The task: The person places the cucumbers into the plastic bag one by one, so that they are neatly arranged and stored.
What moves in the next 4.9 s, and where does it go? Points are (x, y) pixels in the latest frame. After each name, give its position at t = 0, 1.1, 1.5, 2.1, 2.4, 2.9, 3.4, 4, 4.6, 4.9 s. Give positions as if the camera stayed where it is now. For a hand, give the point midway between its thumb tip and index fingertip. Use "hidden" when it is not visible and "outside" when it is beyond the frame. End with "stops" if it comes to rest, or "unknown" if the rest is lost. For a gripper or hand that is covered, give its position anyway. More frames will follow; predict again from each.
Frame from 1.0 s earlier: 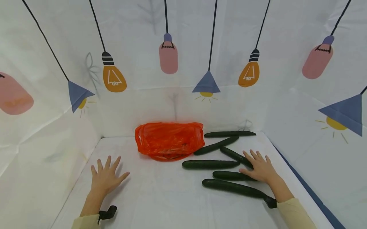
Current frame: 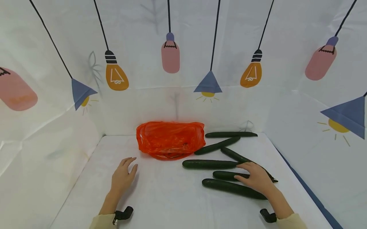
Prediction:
dark green cucumber: (236, 188) (236, 188) (236, 187) (236, 187) (236, 187) (234, 187) (214, 177) (195, 162) (182, 144) (175, 137)
left hand: (135, 163) (146, 142) (145, 140) (145, 141) (145, 142) (145, 143) (145, 144) stops
right hand: (238, 174) (229, 191) (229, 190) (231, 190) (230, 190) (225, 189) (208, 180) (190, 165) (177, 147) (171, 140)

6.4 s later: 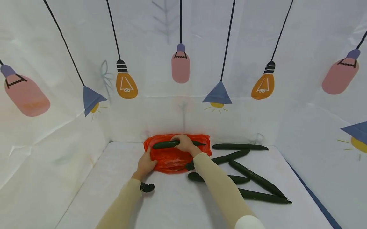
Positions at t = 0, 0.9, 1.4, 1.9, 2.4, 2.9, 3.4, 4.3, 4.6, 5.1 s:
right hand: (172, 145) (172, 147) (172, 147) (172, 149) (172, 148) (174, 146) (189, 153) (239, 182) (246, 188) (248, 194)

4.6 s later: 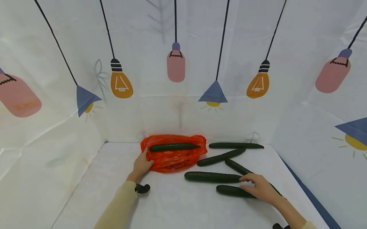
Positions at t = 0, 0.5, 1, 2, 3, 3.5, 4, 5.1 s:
dark green cucumber: (249, 193) (249, 193) (250, 192) (245, 189) (217, 178) (201, 168) (188, 158) (173, 146)
right hand: (242, 186) (244, 193) (245, 196) (238, 192) (212, 180) (194, 171) (180, 160) (165, 149)

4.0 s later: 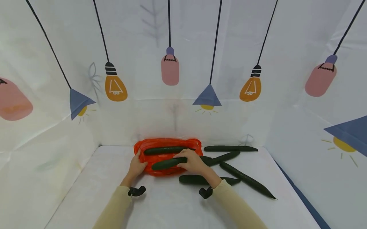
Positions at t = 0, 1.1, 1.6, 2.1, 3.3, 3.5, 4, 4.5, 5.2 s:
dark green cucumber: (181, 161) (167, 148) (167, 149) (167, 151) (168, 153) stops
right hand: (174, 163) (159, 152) (160, 152) (161, 153) (162, 156) (162, 157) (162, 158) (161, 158) (177, 153)

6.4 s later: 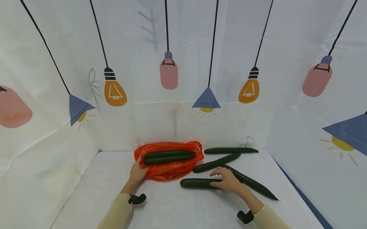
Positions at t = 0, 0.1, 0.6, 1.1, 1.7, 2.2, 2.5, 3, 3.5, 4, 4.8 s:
dark green cucumber: (211, 184) (211, 184) (211, 183) (211, 183) (208, 183) (202, 183) (196, 179) (184, 170) (169, 165) (161, 161) (166, 159)
left hand: (142, 163) (142, 163) (141, 163) (142, 160) (144, 163) (144, 163) (144, 163) (146, 163) (146, 163) (149, 165) (147, 167)
right hand: (211, 182) (212, 183) (209, 185) (207, 187) (203, 186) (196, 186) (191, 183) (179, 174) (164, 168) (154, 165) (160, 162)

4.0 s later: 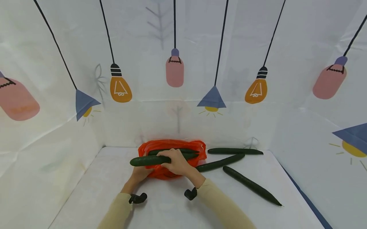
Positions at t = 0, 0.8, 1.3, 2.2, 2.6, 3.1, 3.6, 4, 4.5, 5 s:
dark green cucumber: (164, 159) (170, 158) (172, 160) stops
right hand: (158, 163) (163, 160) (167, 163) (169, 165) (169, 165) (169, 165) (169, 166) (169, 167) (169, 167) (173, 164)

